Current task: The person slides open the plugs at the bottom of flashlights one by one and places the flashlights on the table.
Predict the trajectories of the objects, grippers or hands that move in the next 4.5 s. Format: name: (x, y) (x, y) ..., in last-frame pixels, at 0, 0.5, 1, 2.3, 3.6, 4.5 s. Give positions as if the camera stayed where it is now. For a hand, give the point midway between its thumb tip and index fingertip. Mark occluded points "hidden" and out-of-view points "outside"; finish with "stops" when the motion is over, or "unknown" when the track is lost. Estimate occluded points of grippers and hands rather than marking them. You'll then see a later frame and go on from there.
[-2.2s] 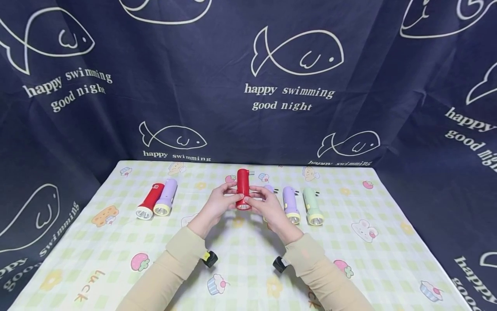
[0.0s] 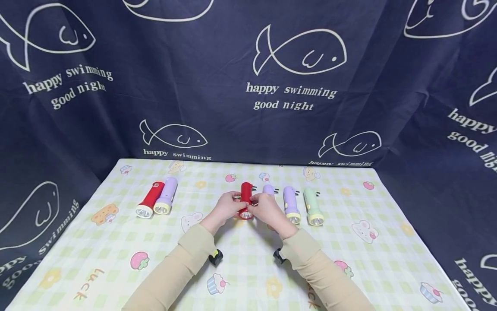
left hand: (249, 200) (248, 199) (237, 195) (188, 189) (169, 190) (172, 192)
right hand: (253, 204) (253, 204) (247, 197) (191, 193) (174, 203) (175, 205)

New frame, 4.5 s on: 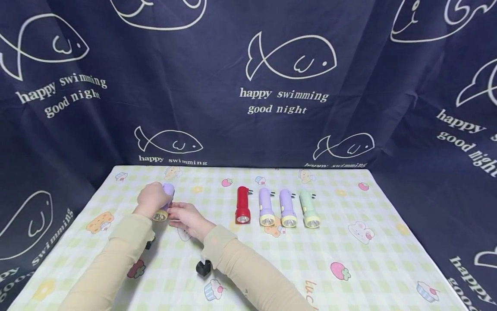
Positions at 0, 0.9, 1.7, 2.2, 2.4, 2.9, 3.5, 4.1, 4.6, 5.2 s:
purple flashlight with yellow rim: (165, 200) (168, 200) (173, 193) (179, 190) (183, 189) (190, 189) (199, 190) (209, 190) (212, 191) (214, 192)
left hand: (167, 197) (171, 196) (176, 189) (182, 185) (184, 184) (191, 182) (201, 185) (207, 178) (215, 177) (217, 177)
right hand: (170, 210) (173, 208) (182, 198) (189, 195) (190, 194) (197, 193) (206, 193) (216, 193) (219, 194) (222, 194)

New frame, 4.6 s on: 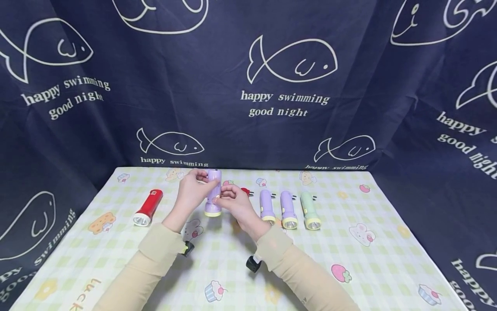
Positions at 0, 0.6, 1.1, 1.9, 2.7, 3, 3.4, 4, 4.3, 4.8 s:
purple flashlight with yellow rim: (214, 192) (215, 193) (219, 197) (225, 200) (229, 197) (229, 197) (229, 197) (229, 199) (230, 201) (233, 206)
left hand: (216, 178) (218, 178) (222, 182) (228, 185) (231, 184) (233, 185) (233, 185) (233, 185) (234, 187) (236, 191)
right hand: (220, 196) (223, 195) (228, 190) (232, 191) (236, 189) (236, 190) (235, 191) (237, 192) stops

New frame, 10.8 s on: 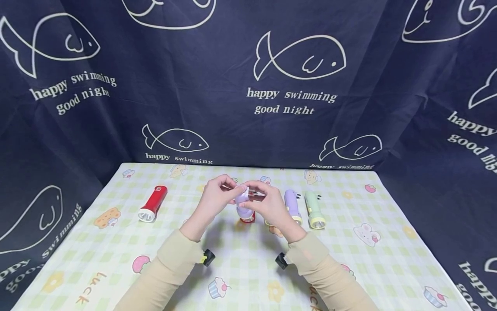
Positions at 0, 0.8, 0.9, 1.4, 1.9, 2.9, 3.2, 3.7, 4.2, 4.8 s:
purple flashlight with yellow rim: (244, 203) (244, 202) (245, 201) (246, 199) (247, 199) (245, 200) (244, 200) (238, 193) (233, 189) (229, 186)
left hand: (245, 189) (245, 188) (245, 187) (246, 182) (249, 184) (248, 191) (246, 189) (237, 181) (232, 177) (228, 179)
right hand: (246, 196) (246, 195) (246, 194) (250, 190) (254, 186) (253, 187) (252, 187) (247, 193) (242, 198) (238, 196)

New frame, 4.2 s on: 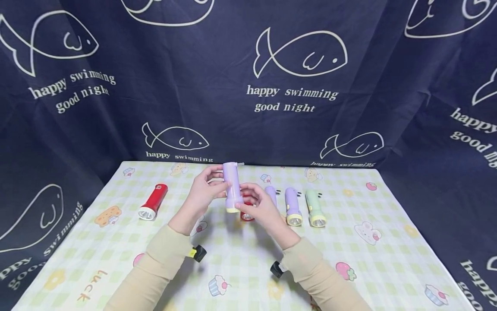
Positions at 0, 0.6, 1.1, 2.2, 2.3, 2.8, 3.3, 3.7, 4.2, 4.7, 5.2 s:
purple flashlight with yellow rim: (232, 187) (229, 185) (226, 183) (220, 189) (221, 190) (223, 193) (224, 196) stops
left hand: (232, 175) (227, 177) (225, 184) (220, 190) (220, 191) (222, 193) (224, 196) stops
right hand: (242, 196) (238, 194) (234, 191) (227, 194) (228, 195) (229, 198) (229, 202) (229, 203) (232, 207) (231, 206) (229, 200)

